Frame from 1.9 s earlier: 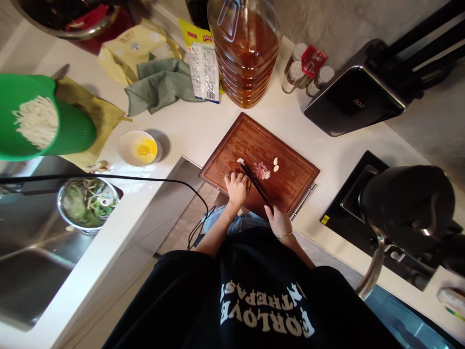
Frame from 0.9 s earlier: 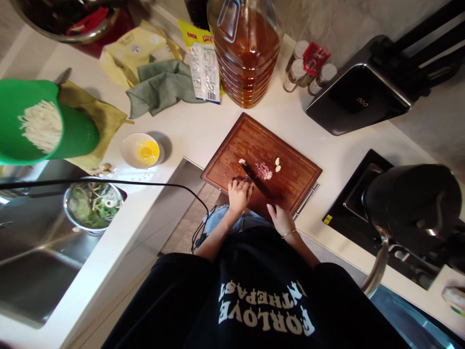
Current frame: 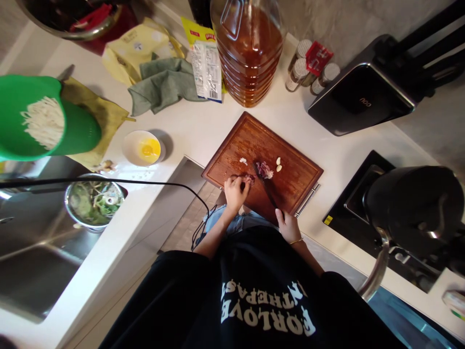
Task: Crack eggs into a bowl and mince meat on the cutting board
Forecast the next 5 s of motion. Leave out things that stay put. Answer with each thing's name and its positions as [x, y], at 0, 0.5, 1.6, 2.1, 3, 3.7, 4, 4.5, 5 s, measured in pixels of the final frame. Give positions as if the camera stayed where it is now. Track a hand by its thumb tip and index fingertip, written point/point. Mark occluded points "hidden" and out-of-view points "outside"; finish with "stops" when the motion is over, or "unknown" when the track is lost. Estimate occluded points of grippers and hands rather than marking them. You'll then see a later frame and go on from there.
dark cleaver: [267, 189] [264, 188] [267, 188] [268, 191] [269, 193] [259, 196] [259, 197] [252, 194] [255, 196]
chunk of red meat: [246, 179] [245, 181] [247, 179] [251, 184] [251, 182] [245, 189] stops
left hand: [249, 182]/[245, 182] [248, 188]/[244, 182] [248, 184]/[248, 184] [253, 192]/[252, 187] [251, 192]/[251, 189] [246, 194]/[245, 195] [246, 195]/[244, 197] [247, 195]/[245, 198] [244, 192]/[243, 195]
right hand: [277, 210]/[275, 215] [275, 209]/[274, 214] [278, 210]/[275, 216] [277, 213]/[275, 217] [280, 211]/[280, 218] [275, 216]/[274, 223] [273, 218]/[273, 222] [265, 212]/[267, 211] [268, 215]/[270, 213]

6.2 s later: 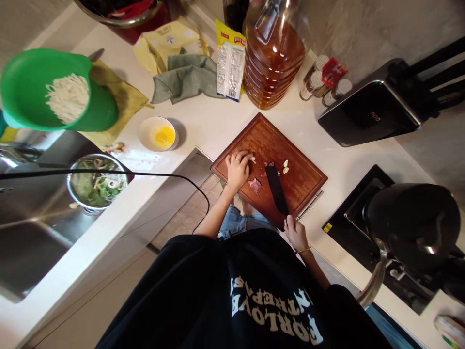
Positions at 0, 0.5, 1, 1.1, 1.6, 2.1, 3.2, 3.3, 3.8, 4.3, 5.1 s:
dark cleaver: [277, 191] [276, 189] [275, 187] [273, 188] [268, 191] [265, 189] [277, 194] [273, 194] [265, 192] [272, 186] [269, 186]
left hand: [248, 165]/[252, 157] [257, 186]/[254, 187] [256, 184]/[256, 183] [258, 190]/[259, 187] [259, 188]/[257, 188] [258, 188]/[256, 191] [259, 188]/[258, 187] [259, 188]/[257, 187] [259, 189]/[255, 191] [259, 188]/[256, 188] [260, 188]/[263, 186]

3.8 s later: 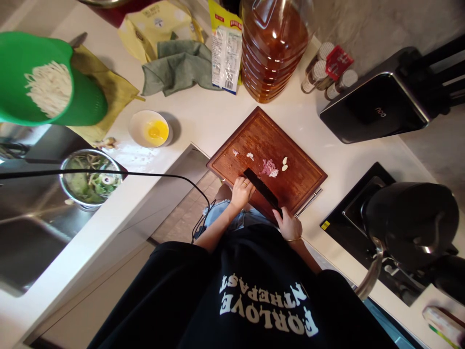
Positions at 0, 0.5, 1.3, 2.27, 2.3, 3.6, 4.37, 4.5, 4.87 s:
dark cleaver: [263, 190] [270, 184] [268, 184] [270, 184] [269, 184] [266, 190] [276, 185] [277, 182] [263, 186]
left hand: [257, 187]/[253, 189] [257, 186]/[254, 186] [258, 186]/[261, 183] [255, 187]/[259, 183] [255, 186]/[258, 183] [256, 186]/[254, 185] [256, 187]/[256, 182] [255, 187]/[255, 183] [255, 188]/[253, 186]
right hand: [275, 212]/[280, 212] [281, 204]/[277, 210] [280, 206]/[281, 208] [281, 207]/[280, 212] [280, 207]/[279, 212] [275, 212]/[276, 218] [284, 207]/[281, 212] [286, 207]/[281, 212] [272, 211]/[271, 215]

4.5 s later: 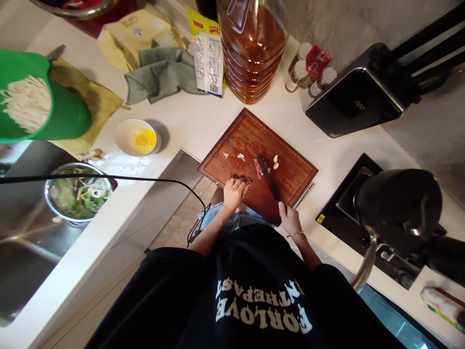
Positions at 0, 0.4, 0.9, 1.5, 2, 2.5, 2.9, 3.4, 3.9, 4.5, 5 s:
dark cleaver: [270, 180] [256, 186] [251, 182] [255, 182] [267, 174] [258, 180] [261, 187] [262, 179] [253, 182] stops
right hand: [280, 204]/[276, 210] [267, 209]/[267, 213] [262, 205]/[264, 208] [264, 201]/[262, 201] [282, 189]/[278, 202] [270, 202]/[272, 206] [272, 208]/[275, 211] [273, 201]/[270, 204] [267, 203]/[269, 206] [263, 208]/[263, 211] [263, 205]/[264, 208]

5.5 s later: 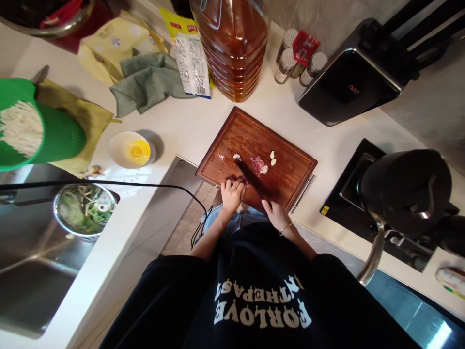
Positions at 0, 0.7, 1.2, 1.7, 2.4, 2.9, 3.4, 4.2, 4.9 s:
dark cleaver: [251, 180] [262, 176] [249, 179] [256, 184] [253, 185] [249, 182] [247, 180] [256, 181] [258, 180]
right hand: [264, 201]/[263, 202] [275, 197]/[272, 205] [261, 200]/[263, 200] [269, 204]/[272, 206] [266, 207]/[268, 210] [262, 203]/[266, 206] [259, 201]/[263, 203] [268, 203]/[269, 204] [270, 201]/[270, 203]

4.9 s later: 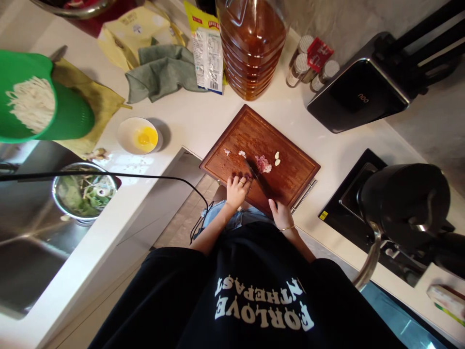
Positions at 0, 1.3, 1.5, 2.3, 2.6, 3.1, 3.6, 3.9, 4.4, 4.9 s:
right hand: [271, 201]/[270, 203] [272, 203]/[270, 205] [275, 203]/[272, 205] [262, 200]/[264, 203] [270, 205]/[269, 206] [275, 197]/[272, 202] [267, 206]/[267, 209] [268, 210]/[268, 210] [271, 211]/[270, 212] [270, 202]/[268, 201]

